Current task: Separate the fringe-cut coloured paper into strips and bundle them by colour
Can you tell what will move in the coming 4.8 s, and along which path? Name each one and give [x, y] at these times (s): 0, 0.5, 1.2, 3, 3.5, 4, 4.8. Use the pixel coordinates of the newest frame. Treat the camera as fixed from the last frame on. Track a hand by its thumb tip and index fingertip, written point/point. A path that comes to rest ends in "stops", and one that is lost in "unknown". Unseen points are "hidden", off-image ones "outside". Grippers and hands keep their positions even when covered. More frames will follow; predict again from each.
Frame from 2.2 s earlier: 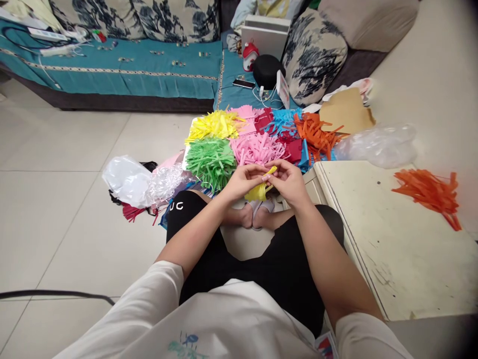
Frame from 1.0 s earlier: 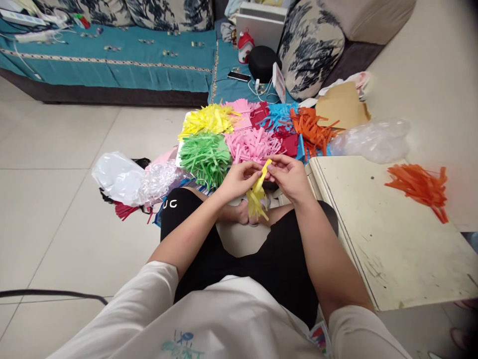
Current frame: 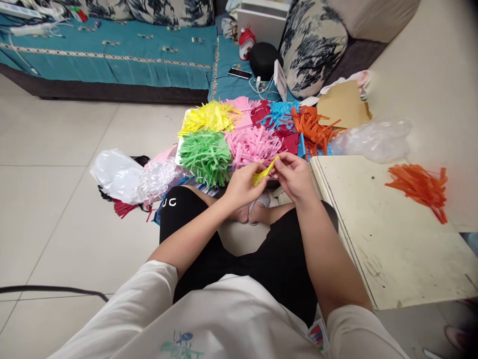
rolled yellow paper tassel: [261, 177] [261, 177] [260, 191] [265, 202] [261, 196] [263, 197] [268, 190]
left hand: [270, 178]/[267, 175] [266, 177]/[267, 175] [273, 173]/[264, 178] [272, 179]/[260, 184] [265, 178]/[255, 184] [271, 180]/[260, 186] [275, 180]/[273, 189]
right hand: [272, 160]/[274, 161] [272, 160]/[275, 163] [270, 159]/[272, 163] [384, 155]/[378, 151] [371, 152]/[367, 149] [395, 152]/[385, 151] [283, 172]/[283, 175]

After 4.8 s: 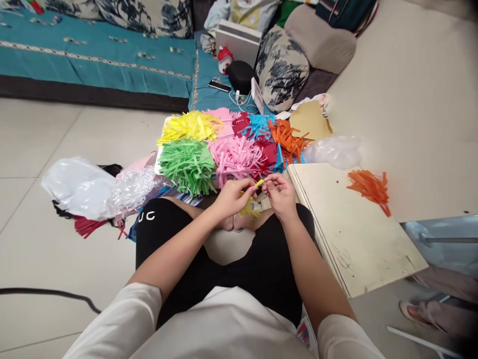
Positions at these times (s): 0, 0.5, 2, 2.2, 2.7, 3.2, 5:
rolled yellow paper tassel: [252, 196] [247, 202] [248, 194] [240, 193] [244, 193] [246, 194] hidden
left hand: [258, 187]/[256, 195] [253, 193]/[250, 199] [253, 194]/[253, 194] [251, 193]/[250, 194] [256, 194]/[253, 191] [256, 194]/[255, 194] [198, 130]/[200, 124]
right hand: [265, 180]/[264, 182] [259, 186]/[260, 191] [265, 182]/[266, 186] [262, 185]/[264, 189] [273, 186]/[273, 187] [259, 192]/[258, 193] [301, 202]/[299, 190]

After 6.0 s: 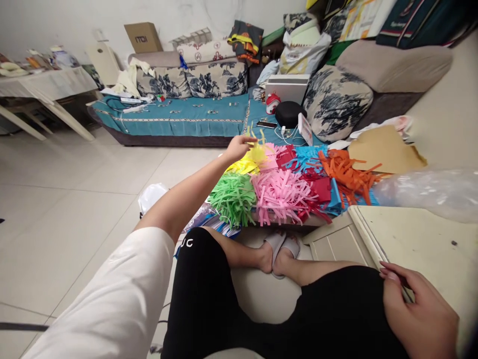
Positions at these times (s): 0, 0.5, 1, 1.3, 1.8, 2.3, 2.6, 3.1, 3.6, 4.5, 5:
yellow fringe-cut paper sheet: [257, 152] [335, 199] [458, 309] [462, 317] outside outside outside outside outside outside outside
left hand: [251, 146]/[258, 141] [324, 188]/[341, 165] [468, 318]/[475, 269] [440, 301]/[453, 269] outside [448, 321]/[468, 332] outside [424, 273]/[466, 280] outside/[477, 321] outside/[462, 325] [384, 230]/[398, 222]
right hand: [389, 275]/[378, 267] [366, 264]/[362, 250] [456, 314]/[472, 305] outside outside outside outside outside outside outside outside

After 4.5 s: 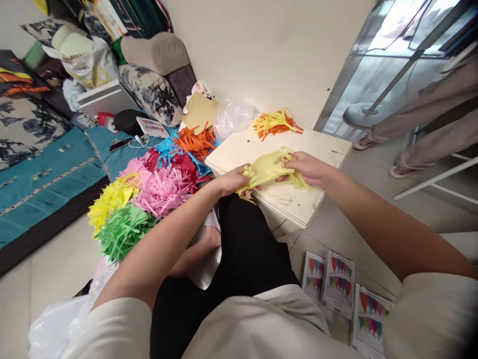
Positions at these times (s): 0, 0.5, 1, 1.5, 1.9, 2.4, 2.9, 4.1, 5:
yellow fringe-cut paper sheet: [269, 169] [263, 159] [264, 163] [270, 164] [268, 169] [268, 166] [269, 169] stops
left hand: [259, 189]/[261, 174] [222, 158]/[223, 148] [261, 187]/[267, 176] [262, 186]/[266, 177] [246, 177]/[256, 175] [253, 175]/[254, 165] [222, 163]/[229, 158] [228, 172]/[232, 157] [232, 165]/[232, 171]
right hand: [277, 170]/[278, 164] [272, 166]/[278, 161] [273, 173]/[278, 167] [272, 185]/[261, 179] [279, 186]/[269, 180] [278, 189]/[265, 184] [277, 188]/[268, 188] stops

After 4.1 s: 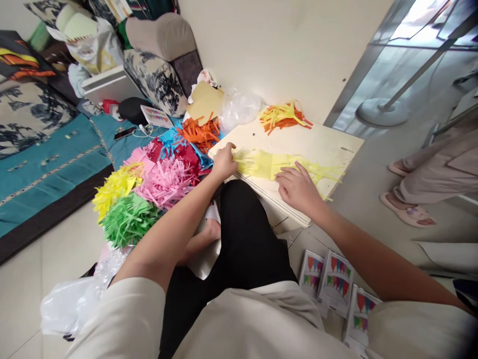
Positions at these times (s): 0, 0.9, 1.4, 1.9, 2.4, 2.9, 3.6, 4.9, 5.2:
left hand: [232, 166]/[237, 150] [236, 158]/[236, 165] [252, 162]/[259, 152] [255, 159]/[259, 149] [256, 165]/[256, 155] [219, 146]/[222, 140] [274, 191]/[274, 177] [273, 172]/[271, 159] [272, 170]/[270, 160]
right hand: [281, 185]/[271, 184] [281, 185]/[271, 184] [281, 187]/[270, 185] [280, 187]/[268, 186] [280, 187]/[269, 186] [280, 186]/[269, 185] [285, 177]/[275, 174] [317, 183]/[310, 178] [304, 182]/[295, 177]

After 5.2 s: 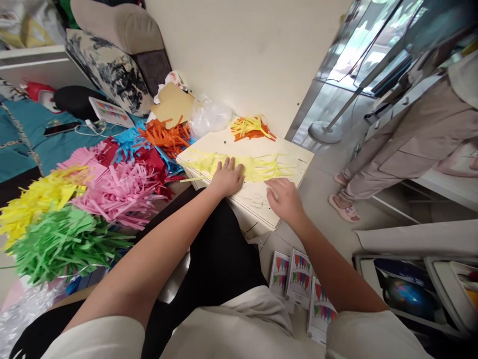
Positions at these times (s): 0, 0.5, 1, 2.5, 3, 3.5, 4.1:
yellow fringe-cut paper sheet: [247, 168] [244, 165] [244, 166] [245, 172] [244, 180] [243, 182] [246, 184]
left hand: [242, 175]/[240, 166] [245, 175]/[239, 161] [246, 176]/[243, 162] [238, 189]/[240, 171] [229, 189]/[240, 182] [232, 180]/[229, 186] [240, 185]/[239, 183]
right hand: [270, 187]/[262, 182] [256, 177]/[255, 180] [263, 175]/[264, 178] [253, 179]/[248, 181] [252, 191]/[249, 191] [254, 183]/[256, 191] [253, 186]/[260, 190]

